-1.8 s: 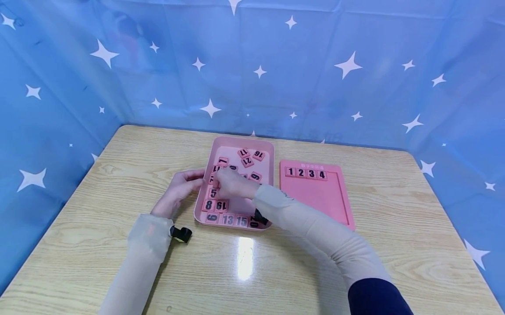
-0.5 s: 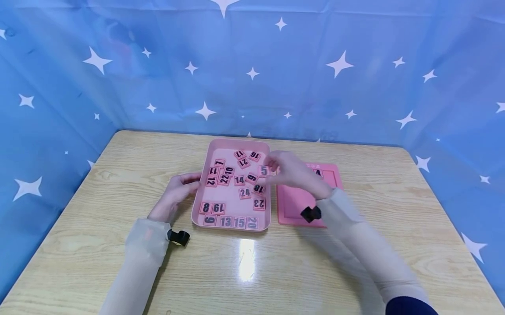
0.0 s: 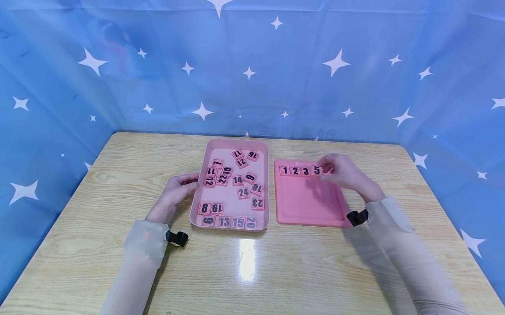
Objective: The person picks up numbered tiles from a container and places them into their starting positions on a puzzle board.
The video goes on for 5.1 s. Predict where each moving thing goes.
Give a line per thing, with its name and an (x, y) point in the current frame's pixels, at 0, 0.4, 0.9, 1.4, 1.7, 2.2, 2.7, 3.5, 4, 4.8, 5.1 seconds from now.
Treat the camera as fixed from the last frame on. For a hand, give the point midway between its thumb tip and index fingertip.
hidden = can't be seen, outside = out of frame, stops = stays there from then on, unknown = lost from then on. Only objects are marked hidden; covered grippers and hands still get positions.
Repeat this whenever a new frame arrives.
pink number 5 tile: (316, 171) (330, 173) (327, 172) stops
pink number 6 tile: (250, 178) (250, 178) (250, 178) (250, 178) (250, 178) (250, 178) (249, 177) (251, 172) (282, 172) (288, 185) (289, 185)
right hand: (326, 173) (338, 174) (336, 174) (335, 173) (324, 160) (266, 163) (254, 177) (255, 177) (289, 175) (296, 184) (297, 187)

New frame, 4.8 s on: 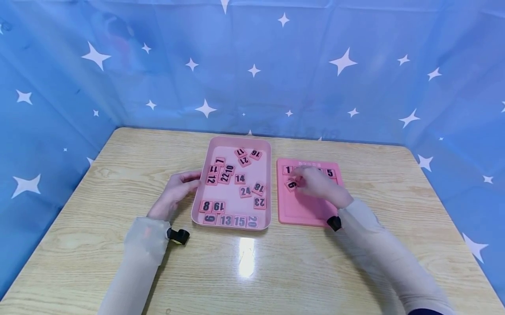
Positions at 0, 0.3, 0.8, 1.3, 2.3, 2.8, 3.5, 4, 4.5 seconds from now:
pink number 7 tile: (220, 161) (220, 161) (220, 161) (220, 161) (220, 161) (219, 160) (225, 151) (271, 162) (305, 184)
right hand: (299, 184) (300, 187) (296, 181) (296, 182) (226, 154) (226, 161) (234, 156) (278, 166) (313, 188)

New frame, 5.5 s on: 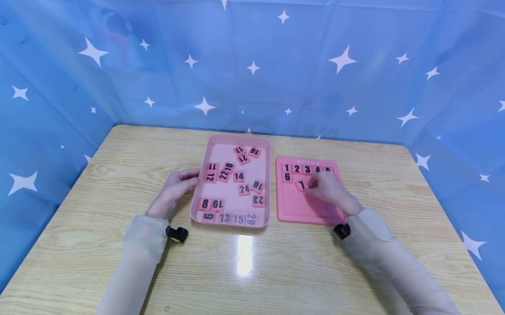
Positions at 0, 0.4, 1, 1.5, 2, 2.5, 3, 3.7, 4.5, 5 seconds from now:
pink number 8 tile: (204, 204) (204, 204) (204, 204) (204, 204) (204, 204) (204, 204) (204, 204) (205, 204) (208, 196) (247, 169)
right hand: (312, 191) (311, 189) (309, 184) (278, 170) (235, 186) (210, 196) (211, 198) (213, 203) (216, 200) (251, 175)

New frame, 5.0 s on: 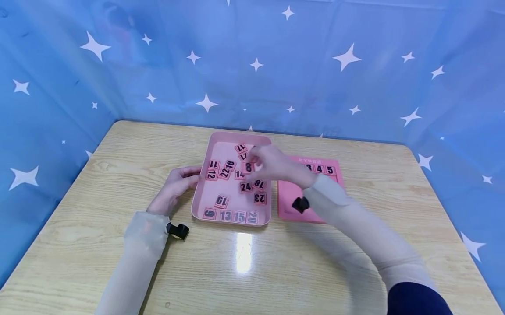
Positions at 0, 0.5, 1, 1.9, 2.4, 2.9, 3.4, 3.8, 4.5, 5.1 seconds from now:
pink number 8 tile: (249, 167) (308, 175) stops
pink number 9 tile: (209, 214) (209, 214) (209, 214) (209, 214) (209, 214) (209, 214) (209, 212) (207, 211) (225, 194) (293, 185)
right hand: (253, 174) (315, 177) (319, 182) (321, 182) (286, 164) (223, 202) (219, 214) (220, 213) (236, 197) (304, 188)

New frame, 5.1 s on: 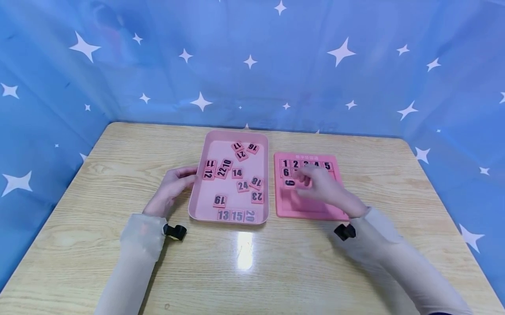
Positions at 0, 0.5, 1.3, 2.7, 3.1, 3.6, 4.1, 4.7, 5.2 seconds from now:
pink number 9 tile: (290, 183) (312, 191) (312, 188) (319, 175) stops
right hand: (301, 185) (324, 192) (322, 194) (328, 176) (328, 175) (294, 151) (250, 164) (245, 168) (236, 162)

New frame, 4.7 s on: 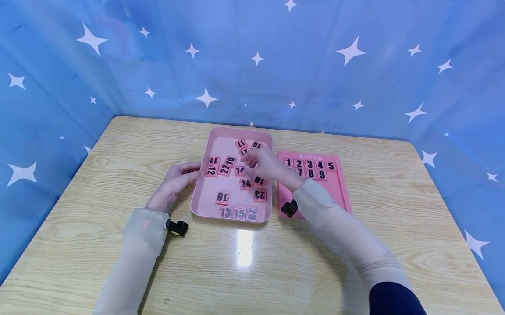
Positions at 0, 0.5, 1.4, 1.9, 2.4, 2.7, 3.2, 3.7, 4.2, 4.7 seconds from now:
pink number 10 tile: (230, 160) (230, 160) (230, 160) (230, 159) (237, 150) (255, 148) (308, 158) (339, 173) stops
right hand: (248, 166) (240, 160) (236, 161) (236, 162) (240, 154) (263, 150) (315, 162) (346, 175) (344, 179) (343, 179)

